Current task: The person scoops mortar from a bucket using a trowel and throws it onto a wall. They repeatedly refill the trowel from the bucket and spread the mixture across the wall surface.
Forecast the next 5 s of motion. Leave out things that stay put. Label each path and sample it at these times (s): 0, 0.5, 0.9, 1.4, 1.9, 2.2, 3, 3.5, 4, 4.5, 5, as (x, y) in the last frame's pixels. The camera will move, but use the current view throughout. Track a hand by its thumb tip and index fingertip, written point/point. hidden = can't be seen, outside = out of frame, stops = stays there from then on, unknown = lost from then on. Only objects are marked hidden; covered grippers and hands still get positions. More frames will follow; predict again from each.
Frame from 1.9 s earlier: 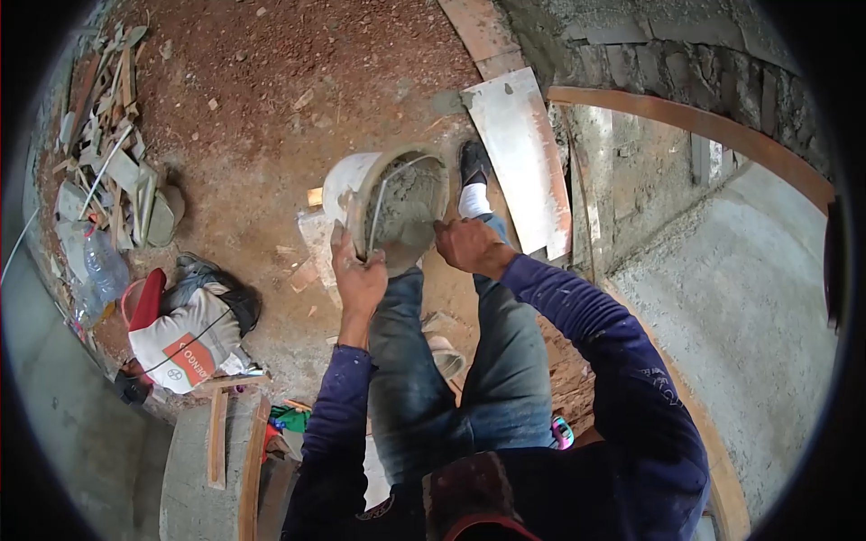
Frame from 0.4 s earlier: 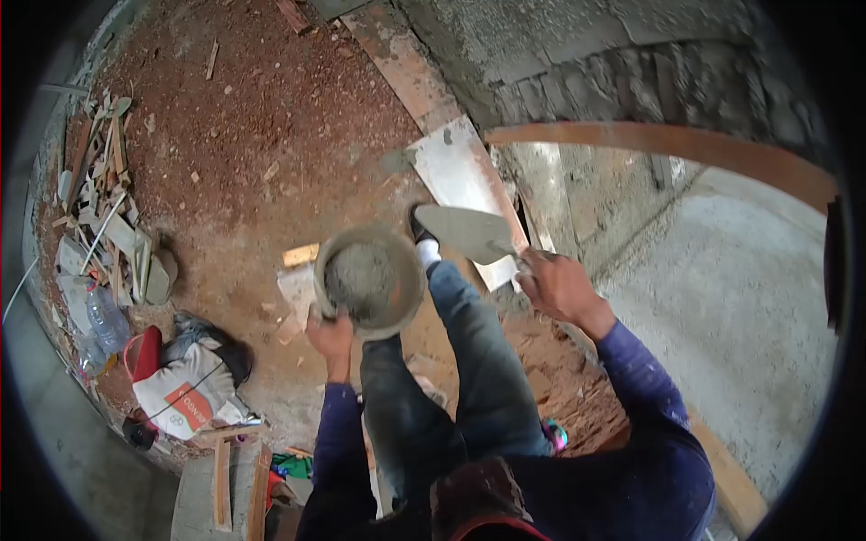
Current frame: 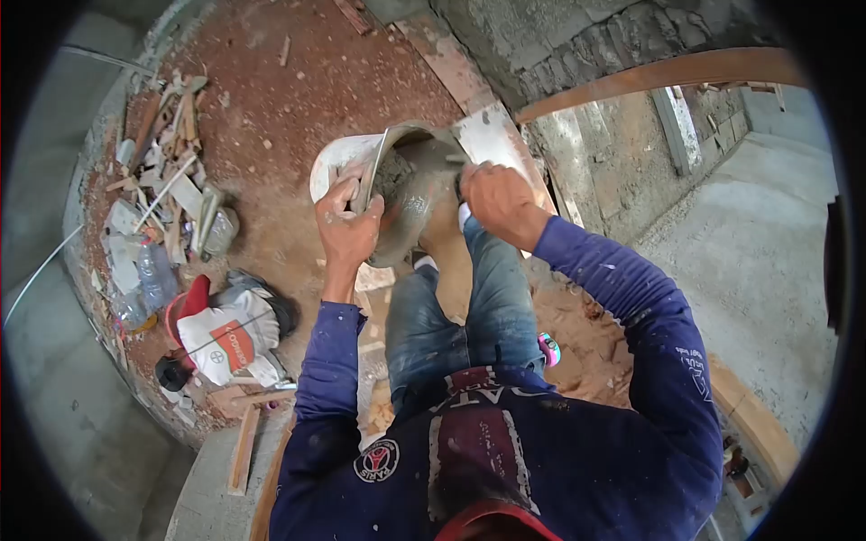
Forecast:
white mortar-stained bucket with orange interior: (392, 189) (361, 182) (367, 184) (410, 210) (426, 172) (404, 179) (369, 192) (402, 204) (425, 152) (364, 173) (355, 173)
pointed trowel with wooden handle: (436, 158) (380, 209) (410, 159) (581, 66) (473, 135) (413, 215) (411, 142) (543, 74) (461, 129) (387, 207) (397, 144)
left hand: (377, 200)/(369, 182) (325, 202)/(308, 169) (341, 212)/(326, 193) (388, 231)/(374, 215) (410, 171)/(414, 139) (371, 173)/(369, 148) (341, 220)/(324, 202) (373, 223)/(357, 205) (390, 139)/(388, 117) (321, 176)/(301, 141) (326, 202)/(308, 184)
right hand: (476, 194)/(476, 181) (413, 241)/(420, 222) (449, 179)/(449, 175) (608, 115)/(606, 123) (510, 182)/(518, 180) (449, 250)/(465, 244) (452, 163)/(453, 162) (594, 122)/(595, 130) (495, 181)/(501, 167) (428, 255)/(441, 237) (438, 165)/(442, 166)

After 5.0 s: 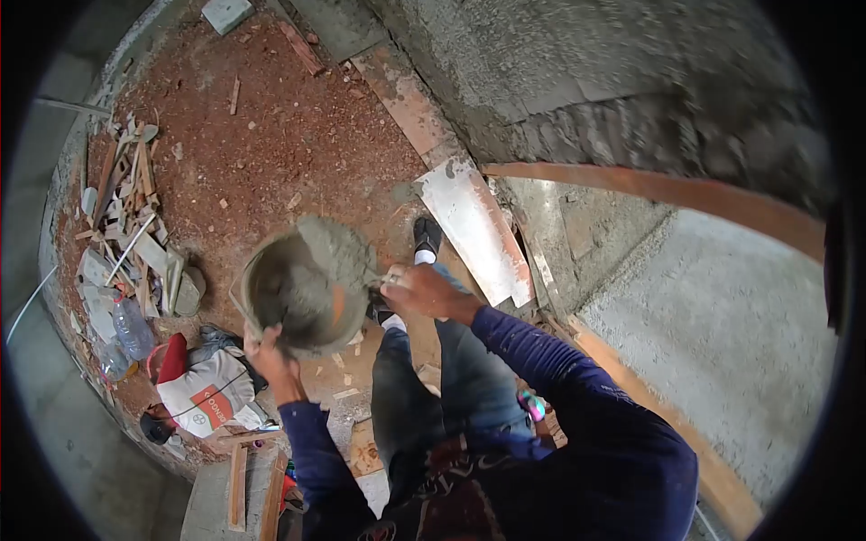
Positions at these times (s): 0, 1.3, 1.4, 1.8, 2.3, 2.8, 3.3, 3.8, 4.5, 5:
white mortar-stained bucket with orange interior: (303, 291) (144, 310) (141, 282) (202, 172) (242, 238) (168, 105) hidden hidden hidden hidden
pointed trowel with wooden handle: (344, 257) (248, 260) (226, 259) (208, 204) (474, 44) (204, 60) hidden hidden hidden hidden
left hand: (278, 329)/(258, 306) (128, 313)/(101, 311) (133, 304)/(111, 307) (164, 216)/(150, 188) (208, 259)/(201, 241) (133, 138)/(136, 107) unknown
right hand: (388, 284)/(395, 275) (281, 315)/(303, 289) (254, 312)/(274, 285) (251, 252)/(275, 237) (488, 77)/(487, 89) (273, 91)/(281, 71) unknown

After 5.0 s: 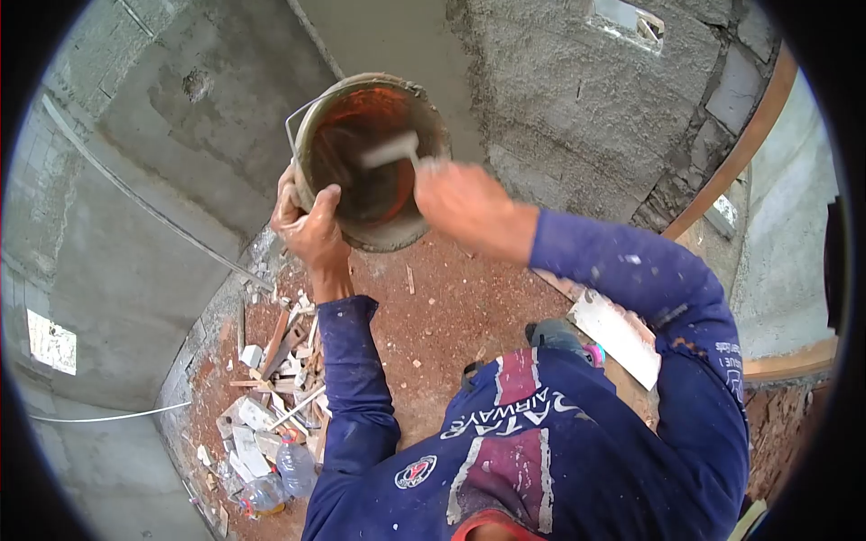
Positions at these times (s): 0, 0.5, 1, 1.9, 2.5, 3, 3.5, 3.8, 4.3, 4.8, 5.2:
white mortar-stained bucket with orange interior: (371, 161) (368, 161) (393, 169) (430, 342) (488, 316) (434, 187) (378, 198) (400, 220) (419, 378) (462, 390) (393, 371)
pointed trowel with wooden handle: (392, 150) (408, 162) (447, 181) (464, 295) (571, 161) (471, 160) (381, 227) (403, 244) (450, 272) (523, 113) (463, 260)
left hand: (329, 188)/(307, 157) (331, 192)/(321, 179) (363, 194)/(359, 182) (413, 354)/(401, 353) (474, 328)/(456, 321) (422, 211)/(414, 178) (337, 239)/(332, 206) (371, 245)/(353, 227) (399, 390)/(393, 390) (464, 427)/(451, 421) (401, 398)/(403, 400)
right hand: (442, 203)/(442, 191) (449, 208)/(452, 199) (484, 196)/(500, 193) (506, 308)/(508, 311) (602, 180)/(606, 186) (492, 185)/(494, 185) (433, 247)/(440, 241) (429, 265)/(442, 266) (478, 279)/(480, 289) (546, 128)/(551, 136) (493, 256)/(504, 255)

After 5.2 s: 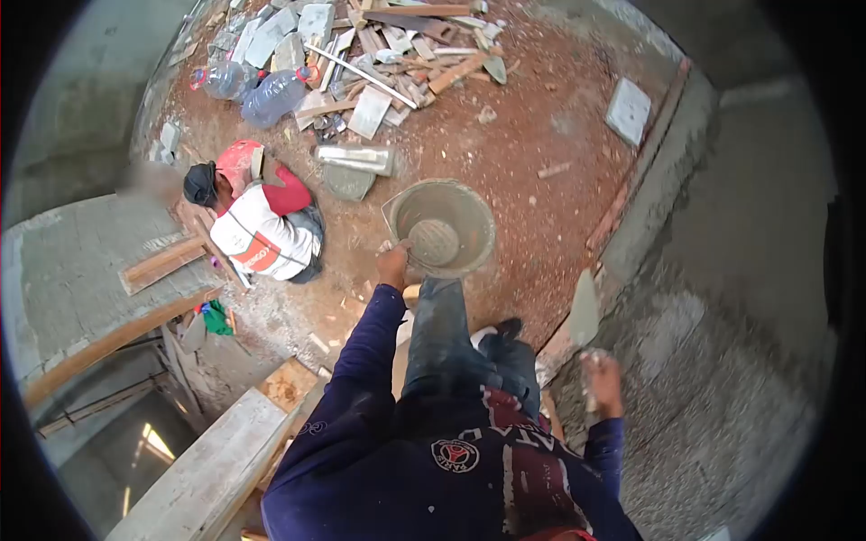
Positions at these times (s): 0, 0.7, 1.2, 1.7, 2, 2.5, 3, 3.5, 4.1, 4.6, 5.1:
white mortar-stained bucket with orange interior: (440, 229) (353, 72) stops
pointed trowel with wooden handle: (585, 315) (504, 183) (489, 227) (490, 200) (475, 218) (495, 212) (544, 272) (569, 322) (605, 285) (569, 263) (569, 256)
long rectangular plastering float: (355, 160) (356, 157) (361, 158) (428, 71) stops
gray mortar-coated bucket with wire handle: (349, 180) (349, 180) (349, 180) (349, 180) (349, 180) (354, 165) (436, 174) (573, 236) (584, 247) (576, 243) (576, 239)
left hand: (408, 246)/(406, 245) (361, 139)/(349, 153) (370, 157)/(359, 168) (384, 108)/(380, 108) (347, 208)/(353, 224) (321, 175)/(330, 176) (403, 167)/(404, 172) (567, 231)/(556, 229) (576, 233)/(573, 222) (561, 229)/(562, 219) (558, 227)/(560, 220)
right hand: (585, 361)/(584, 370) (501, 210)/(509, 218) (487, 244)/(493, 249) (485, 221)/(489, 225) (475, 235)/(479, 241) (493, 231)/(499, 236) (530, 290)/(531, 299) (558, 339)/(561, 345) (604, 306)/(603, 313) (567, 272)/(567, 275) (571, 270)/(570, 274)

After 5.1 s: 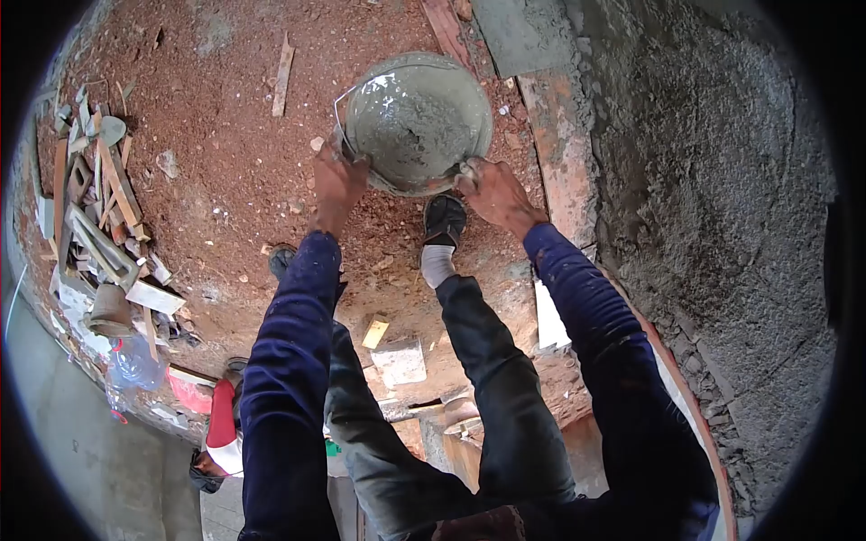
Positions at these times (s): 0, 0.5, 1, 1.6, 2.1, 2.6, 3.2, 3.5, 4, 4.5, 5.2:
pointed trowel with wooden handle: (440, 160) (463, 157) (446, 137) (424, 129) (437, 148) (411, 142) (425, 150) (432, 156) (415, 152) (414, 161) (442, 161)
left hand: (366, 155)/(357, 137) (357, 203)/(344, 189) (346, 411)/(330, 399) (354, 426)/(333, 414) (354, 421)/(336, 412) (354, 420)/(333, 410) (357, 416)/(338, 408) (356, 420)/(338, 411) (353, 419)/(335, 410) (359, 415)/(339, 406) (365, 418)/(342, 409)
right hand: (468, 183)/(475, 179) (479, 214)/(492, 213) (474, 192)/(479, 194) (442, 178)/(452, 181) (459, 210)/(470, 205) (412, 202)/(412, 208) (441, 178)/(451, 173) (458, 191)/(467, 178) (431, 192)/(440, 187) (424, 211)/(431, 214) (461, 193)/(472, 185)

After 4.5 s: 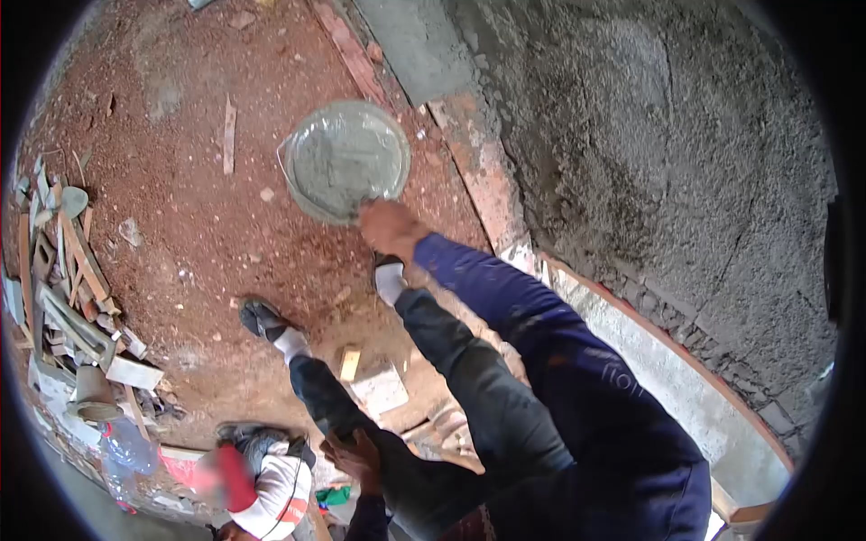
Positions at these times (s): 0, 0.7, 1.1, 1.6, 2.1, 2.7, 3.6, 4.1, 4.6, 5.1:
pointed trowel with wooden handle: (355, 192) (376, 188) (374, 175) (405, 224) (578, 171) (420, 157) (384, 198) (610, 140) (426, 146) (377, 181)
left hand: (359, 432)/(338, 430) (366, 433)/(342, 430) (384, 431)/(358, 425) (393, 428)/(374, 415) (427, 420)/(412, 411) (429, 416)/(417, 409) (416, 413)/(407, 405) (449, 395)/(442, 389) (425, 406)/(415, 398) (410, 410)/(399, 403)
right hand: (371, 232)/(377, 233) (398, 211)/(405, 203) (408, 208)/(411, 196) (424, 283)/(431, 268) (582, 238)/(572, 231) (441, 187)/(446, 185) (410, 237)/(416, 224) (614, 193)/(607, 191) (452, 184)/(453, 177) (407, 210)/(413, 202)

